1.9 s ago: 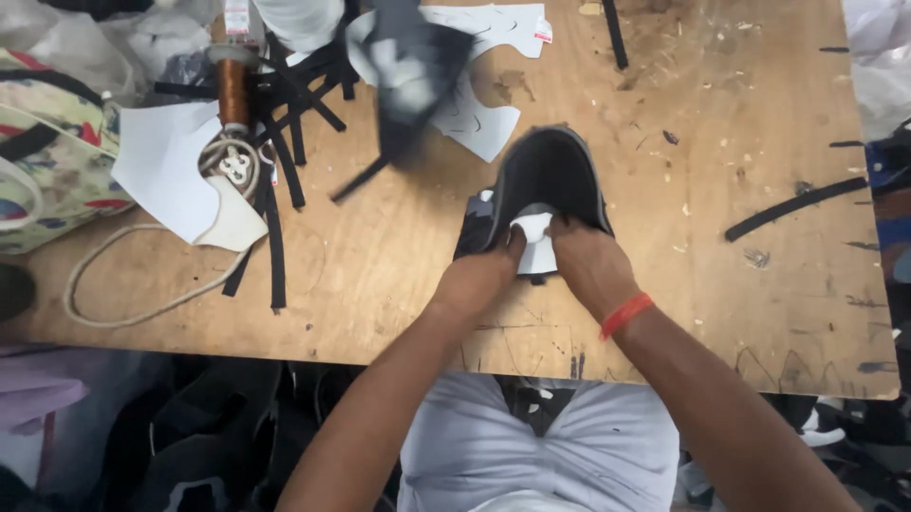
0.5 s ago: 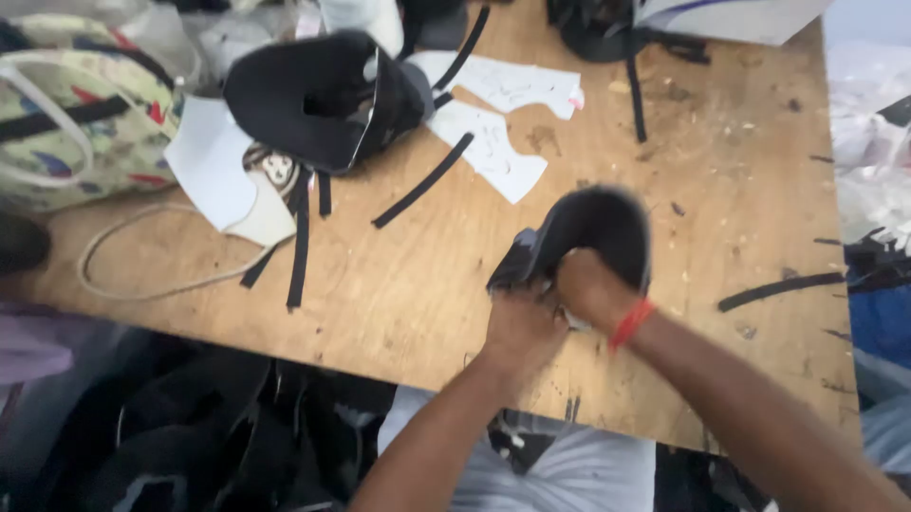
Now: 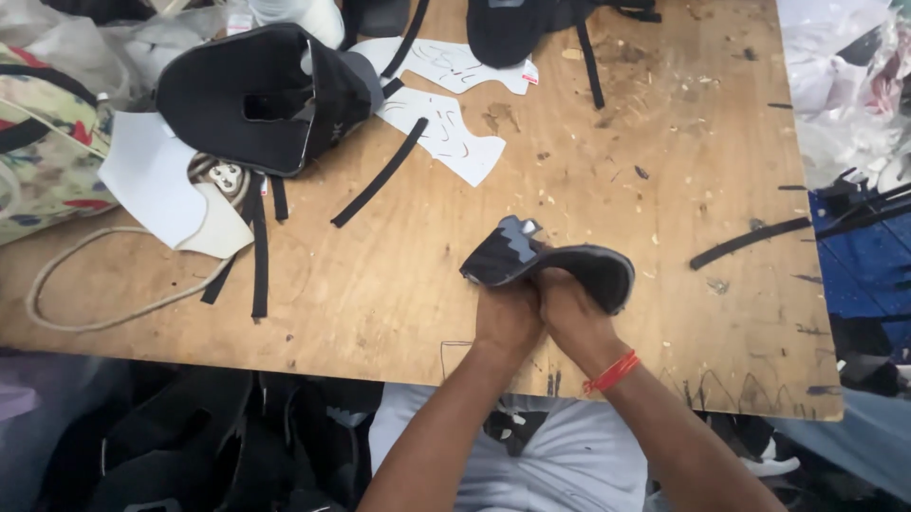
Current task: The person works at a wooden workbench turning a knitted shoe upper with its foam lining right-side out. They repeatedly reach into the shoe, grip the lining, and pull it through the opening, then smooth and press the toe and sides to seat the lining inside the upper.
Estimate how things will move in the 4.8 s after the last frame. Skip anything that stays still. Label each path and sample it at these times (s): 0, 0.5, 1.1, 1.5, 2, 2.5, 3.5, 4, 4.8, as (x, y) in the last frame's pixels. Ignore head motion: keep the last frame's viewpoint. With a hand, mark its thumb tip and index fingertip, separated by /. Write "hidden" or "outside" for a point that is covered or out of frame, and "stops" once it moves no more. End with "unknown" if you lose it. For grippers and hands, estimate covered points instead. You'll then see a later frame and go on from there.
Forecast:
black knitted shoe upper with grey lining: (548, 262) (553, 262) (536, 231) (527, 273) (531, 265) (535, 296) (567, 281) (485, 267) (487, 280)
left hand: (549, 282)/(544, 247) (548, 310)/(537, 292) (510, 283)/(520, 263) (501, 332)/(505, 304) (513, 296)/(519, 274) (520, 324)/(524, 291) (563, 338)/(564, 335) (498, 292)/(497, 283) (511, 306)/(528, 267)
right hand: (547, 292)/(538, 278) (547, 292)/(541, 287) (549, 312)/(543, 272) (537, 317)/(526, 285) (549, 317)/(532, 278) (540, 332)/(533, 282) (529, 303)/(528, 264) (531, 285)/(529, 277) (527, 307)/(522, 297)

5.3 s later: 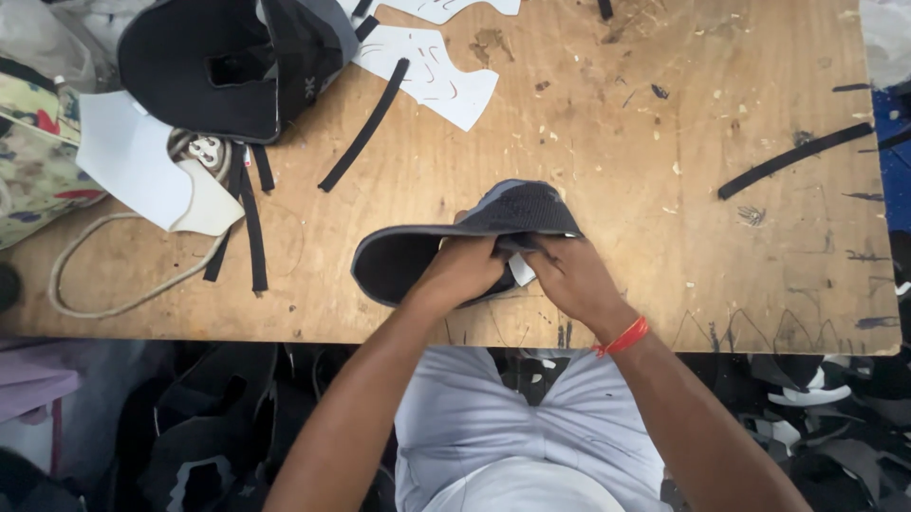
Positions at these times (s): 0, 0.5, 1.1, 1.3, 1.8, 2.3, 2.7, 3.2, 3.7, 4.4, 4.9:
black knitted shoe upper with grey lining: (473, 235) (476, 229) (486, 208) (486, 215) (504, 257) (494, 235) (500, 247) (481, 240) (537, 245) (568, 215) (571, 222)
left hand: (506, 250)/(509, 217) (509, 228)/(506, 209) (502, 220)/(518, 197) (489, 239)/(500, 221) (483, 266)/(491, 231) (501, 280)/(488, 232) (514, 300)/(519, 272) (501, 304)/(529, 266) (529, 273)/(518, 233) (504, 229)/(517, 214) (520, 241)/(522, 224)
right hand: (527, 252)/(520, 241) (534, 242)/(527, 228) (535, 255)/(531, 238) (524, 265)/(520, 236) (510, 320)/(520, 278) (515, 284)/(513, 258) (513, 259)/(499, 230) (538, 238)/(526, 195) (503, 347)/(499, 335) (536, 228)/(529, 213) (548, 243)/(537, 217)

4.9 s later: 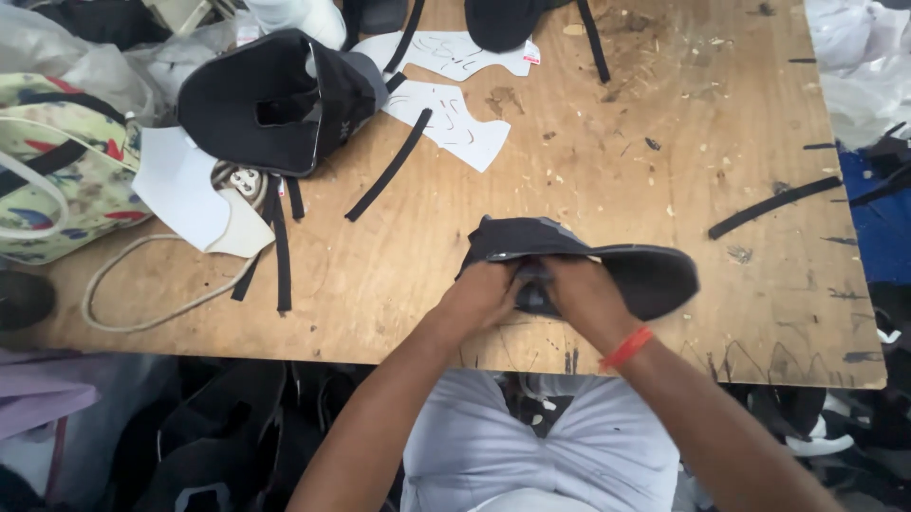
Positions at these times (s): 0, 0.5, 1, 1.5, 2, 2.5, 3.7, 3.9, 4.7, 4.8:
black knitted shoe upper with grey lining: (572, 259) (576, 259) (580, 250) (575, 259) (556, 263) (551, 283) (555, 262) (551, 259) (347, 424) hidden
left hand: (525, 275)/(527, 260) (513, 273)/(510, 268) (519, 269)/(519, 262) (517, 284)/(513, 278) (511, 310)/(511, 290) (520, 333)/(515, 308) (573, 378)/(570, 329) (584, 372)/(570, 310) (462, 434)/(451, 408) (400, 494)/(387, 480)
right hand: (551, 278)/(541, 254) (544, 279)/(541, 260) (532, 263)/(547, 253) (544, 266)/(544, 249) (556, 283)/(540, 266) (561, 301)/(545, 272) (519, 326)/(515, 309) (486, 328)/(498, 293) (545, 341)/(533, 327) (548, 329)/(533, 328)

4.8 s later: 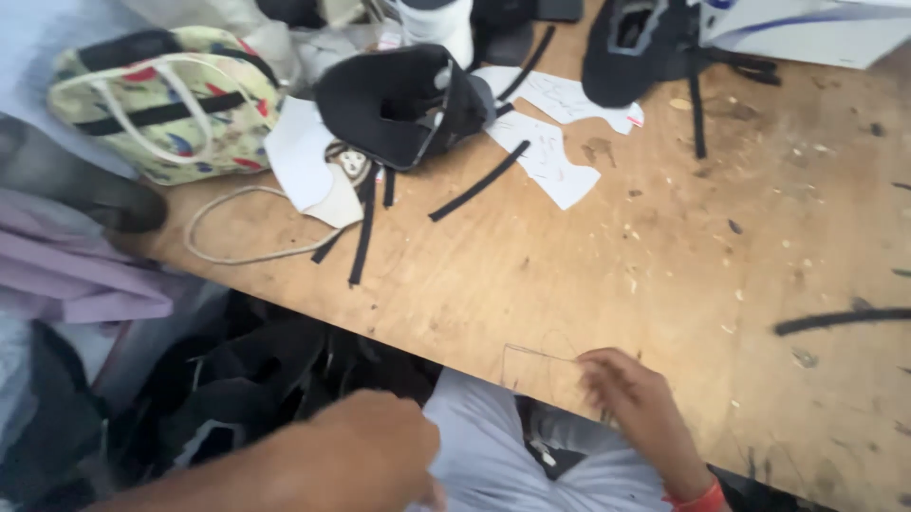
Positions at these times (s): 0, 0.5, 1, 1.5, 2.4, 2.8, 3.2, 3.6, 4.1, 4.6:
black knitted shoe upper with grey lining: (401, 105) (421, 99) (542, 270) (615, 397) (606, 385) (613, 347) (564, 290) (559, 296) (558, 299) (538, 302)
left hand: (425, 475)/(413, 463) (481, 129)/(440, 94) (519, 318)/(537, 293) (562, 424)/(575, 393) (584, 439)/(596, 427) (561, 358)/(583, 336) (562, 329)/(579, 291) (574, 302)/(584, 295) (547, 269)/(577, 289) (548, 340)/(554, 300)
right hand: (588, 380)/(573, 376) (579, 392)/(584, 386) (639, 379)/(645, 335) (773, 403)/(665, 350) (716, 377)/(719, 366) (665, 416)/(666, 373) (557, 383)/(557, 368) (574, 361)/(550, 343) (558, 360)/(549, 344) (520, 328)/(518, 304)

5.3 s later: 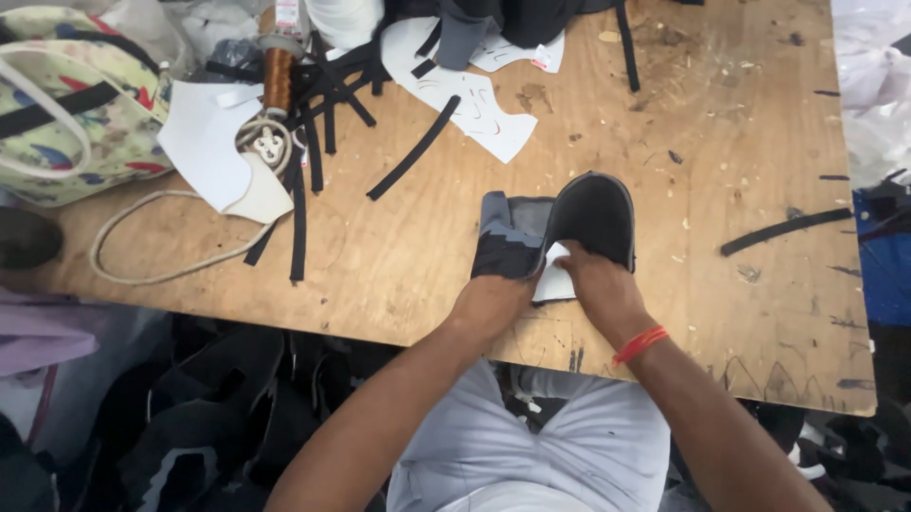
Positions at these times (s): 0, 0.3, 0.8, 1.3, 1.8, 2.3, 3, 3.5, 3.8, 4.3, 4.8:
black knitted shoe upper with grey lining: (555, 239) (560, 237) (540, 242) (580, 216) (558, 248) (576, 250) (538, 236) (529, 283) (540, 257) (543, 260) (554, 253)
left hand: (521, 294)/(531, 272) (520, 301)/(520, 298) (570, 296)/(559, 255) (570, 294)/(558, 250) (573, 279)/(566, 243) (569, 307)/(563, 264) (522, 257)/(525, 253) (526, 334)/(530, 314) (539, 293)/(537, 260) (543, 266)/(543, 261) (525, 288)/(536, 263)
right hand: (558, 270)/(563, 247) (564, 266)/(567, 249) (550, 256)/(556, 249) (560, 234)/(561, 234) (558, 268)/(554, 257) (566, 273)/(556, 277) (564, 317)/(553, 278) (548, 319)/(540, 291) (568, 309)/(548, 272) (565, 302)/(554, 273) (570, 302)/(563, 268)

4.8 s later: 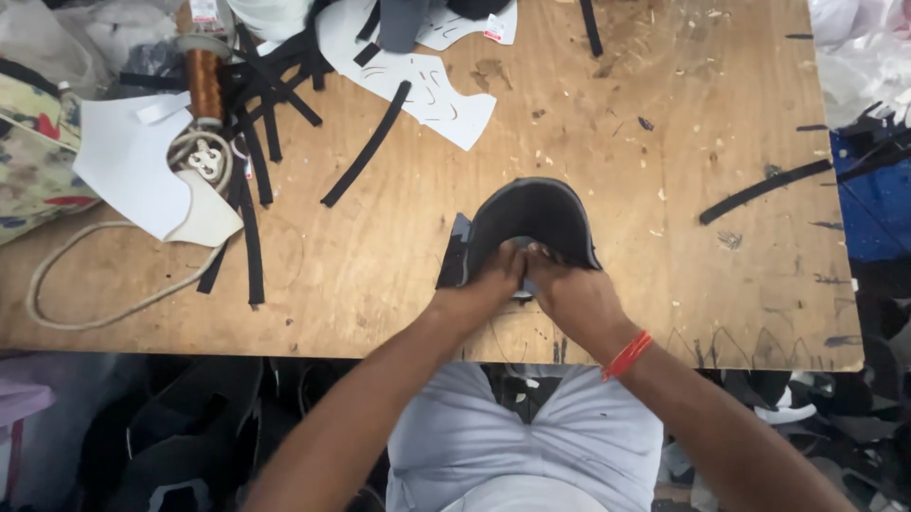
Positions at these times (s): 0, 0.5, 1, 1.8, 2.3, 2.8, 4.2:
black knitted shoe upper with grey lining: (520, 235) (525, 256) (540, 236) (454, 255) (459, 260) (460, 260) (495, 272)
left hand: (494, 274)/(503, 246) (498, 303)/(510, 271) (522, 316)/(540, 294) (470, 259)/(482, 221) (470, 272)/(483, 242) (483, 269)/(502, 234) (497, 318)/(499, 279)
right hand: (539, 286)/(529, 251) (546, 290)/(531, 261) (551, 260)/(535, 245) (518, 275)/(513, 255) (520, 277)/(508, 239) (522, 281)/(517, 263) (505, 293)/(493, 265)

